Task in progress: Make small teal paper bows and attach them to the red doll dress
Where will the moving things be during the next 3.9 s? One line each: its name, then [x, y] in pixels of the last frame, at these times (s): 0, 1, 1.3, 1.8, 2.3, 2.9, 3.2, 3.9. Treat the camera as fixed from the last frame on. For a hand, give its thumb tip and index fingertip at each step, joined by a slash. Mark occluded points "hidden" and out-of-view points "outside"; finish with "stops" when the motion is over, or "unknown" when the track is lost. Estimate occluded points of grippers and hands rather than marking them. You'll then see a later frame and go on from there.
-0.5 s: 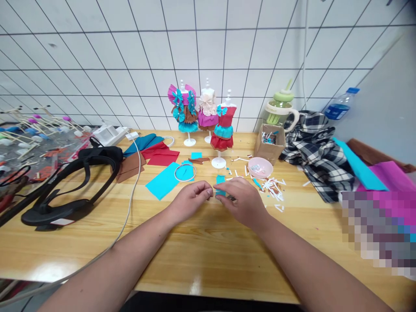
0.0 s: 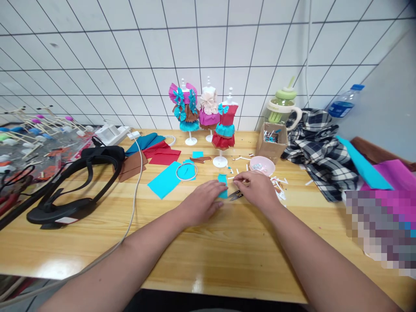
small teal paper strip: [223, 185] [211, 181] [212, 181] [211, 194] [213, 190] stops
left hand: [222, 203]/[225, 196] [228, 201]/[230, 189] [220, 195]/[228, 185] [208, 194]/[211, 194] [212, 201]/[213, 202] [212, 200]/[213, 203] [212, 200]/[214, 200] [214, 199]/[217, 200]
right hand: [236, 182]/[233, 183] [235, 187]/[234, 188] [243, 182]/[234, 179] [216, 206]/[215, 208] [218, 202]/[218, 203] [219, 199]/[218, 201] stops

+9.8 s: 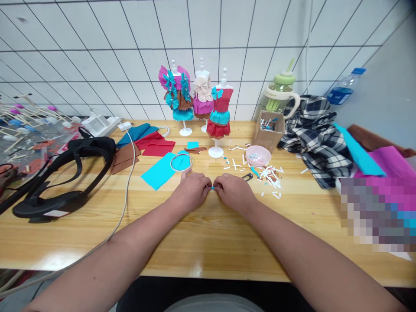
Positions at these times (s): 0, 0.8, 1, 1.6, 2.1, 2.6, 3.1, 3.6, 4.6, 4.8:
small teal paper strip: [213, 188] [213, 187] [213, 187] [206, 176] [207, 173] [213, 176] [214, 175] [210, 171] hidden hidden
left hand: [208, 186]/[211, 190] [210, 187]/[211, 189] [209, 186]/[211, 188] [203, 178]/[204, 180] [207, 175]/[205, 179] [211, 178]/[210, 181] [213, 179]/[212, 180] [209, 174]/[208, 175] [207, 190]/[207, 195] [211, 184]/[209, 187]
right hand: [217, 186]/[215, 187] [217, 186]/[217, 188] [218, 184]/[216, 186] [230, 177]/[228, 177] [218, 177]/[218, 179] [211, 179]/[213, 182] [211, 179]/[213, 181] [212, 178]/[213, 179] [215, 189]/[216, 192] [215, 184]/[216, 186]

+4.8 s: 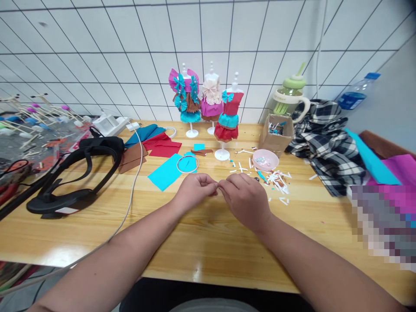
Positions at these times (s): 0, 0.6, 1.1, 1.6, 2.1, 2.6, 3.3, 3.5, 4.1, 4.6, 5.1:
small teal paper strip: hidden [221, 181] [221, 181] [223, 184] [220, 186] [214, 183] [212, 175] [213, 175] [218, 181] [216, 185] [218, 181]
black thread snips: [257, 179] [257, 179] [257, 179] [257, 179] [257, 179] [257, 179] [227, 180] [220, 180] [219, 185] [217, 187] [230, 189]
left hand: [219, 187]/[217, 190] [221, 184]/[221, 188] [220, 184]/[218, 186] [221, 187]/[219, 189] [221, 189]/[222, 185] [215, 184]/[215, 184] [215, 176]/[212, 175] [216, 177]/[214, 176] [220, 184]/[218, 185] [220, 184]/[218, 183] [218, 178]/[218, 177]
right hand: [223, 187]/[223, 190] [220, 184]/[218, 180] [220, 188]/[221, 172] [220, 188]/[220, 180] [223, 186]/[223, 183] [236, 181]/[233, 177] [226, 179]/[226, 186] [223, 182]/[224, 188] [220, 185]/[222, 191] [219, 185]/[222, 192] [219, 181]/[219, 185]

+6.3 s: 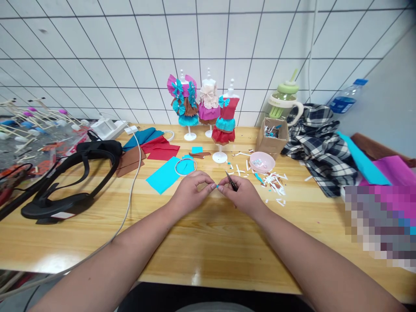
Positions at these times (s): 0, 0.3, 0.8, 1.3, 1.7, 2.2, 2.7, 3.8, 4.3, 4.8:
small teal paper strip: [216, 186] [217, 189] [211, 175] [217, 183] [217, 182] [216, 180] [216, 182] stops
black thread snips: [232, 182] [229, 184] [218, 184] [218, 187] [225, 184] [233, 182] hidden hidden hidden hidden
left hand: [217, 185]/[216, 188] [216, 189]/[217, 189] [212, 177]/[209, 178] [217, 183]/[216, 185] [218, 183]/[216, 186] [217, 182]/[216, 178] [217, 184]/[212, 177] [219, 184]/[216, 182] stops
right hand: [219, 187]/[220, 188] [220, 190]/[221, 191] [220, 184]/[222, 195] [218, 184]/[223, 197] [217, 183]/[222, 196] [227, 183]/[231, 187] [219, 184]/[218, 182] [218, 187]/[219, 186] stops

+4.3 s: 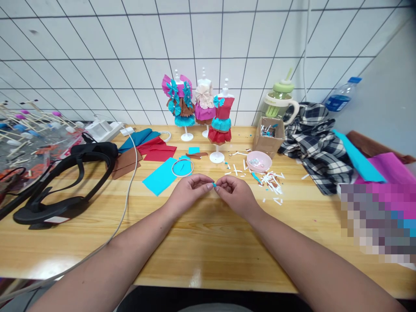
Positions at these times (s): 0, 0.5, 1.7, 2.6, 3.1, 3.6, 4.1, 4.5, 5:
left hand: [215, 185]/[213, 183] [214, 184]/[210, 183] [215, 187]/[214, 184] [212, 192]/[212, 192] [215, 191]/[215, 189] [216, 189]/[212, 191] [217, 188]/[213, 190] [217, 187]/[214, 188] [216, 184]/[211, 184]

